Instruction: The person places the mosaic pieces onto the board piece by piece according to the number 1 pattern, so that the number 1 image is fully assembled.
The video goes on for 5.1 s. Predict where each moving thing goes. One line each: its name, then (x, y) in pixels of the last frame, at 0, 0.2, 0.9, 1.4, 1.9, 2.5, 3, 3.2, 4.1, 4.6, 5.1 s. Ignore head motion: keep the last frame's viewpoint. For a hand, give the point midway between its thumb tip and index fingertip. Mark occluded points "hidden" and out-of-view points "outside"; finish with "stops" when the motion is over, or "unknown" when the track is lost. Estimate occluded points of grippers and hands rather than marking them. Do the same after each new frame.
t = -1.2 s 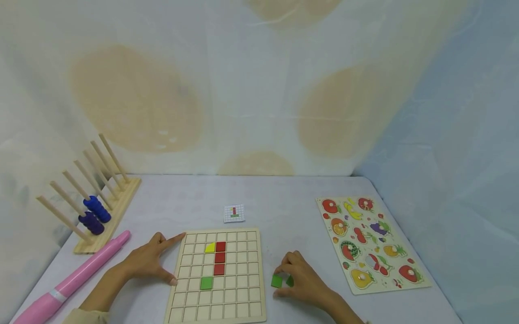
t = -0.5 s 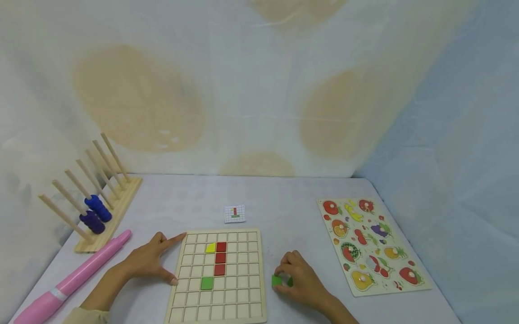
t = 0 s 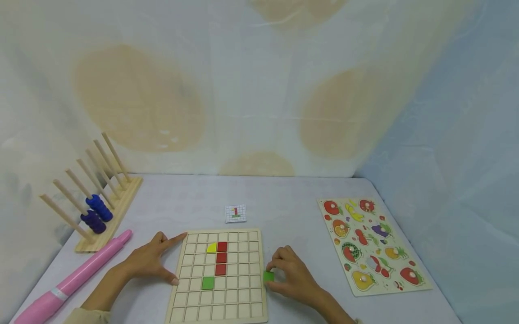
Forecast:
green square mosaic tile: (268, 277) (261, 278) (243, 280) (229, 281) (219, 282) stops
right hand: (267, 278) (260, 279) (241, 281) (227, 282) (219, 284) (226, 282) (263, 276) (271, 277) (288, 281) (292, 283) (292, 283)

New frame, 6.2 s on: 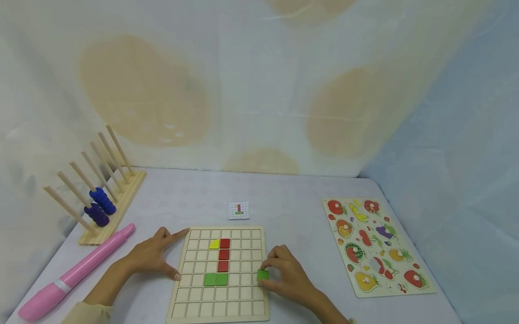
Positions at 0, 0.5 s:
green square mosaic tile: (263, 275) (246, 275)
right hand: (261, 277) (245, 276)

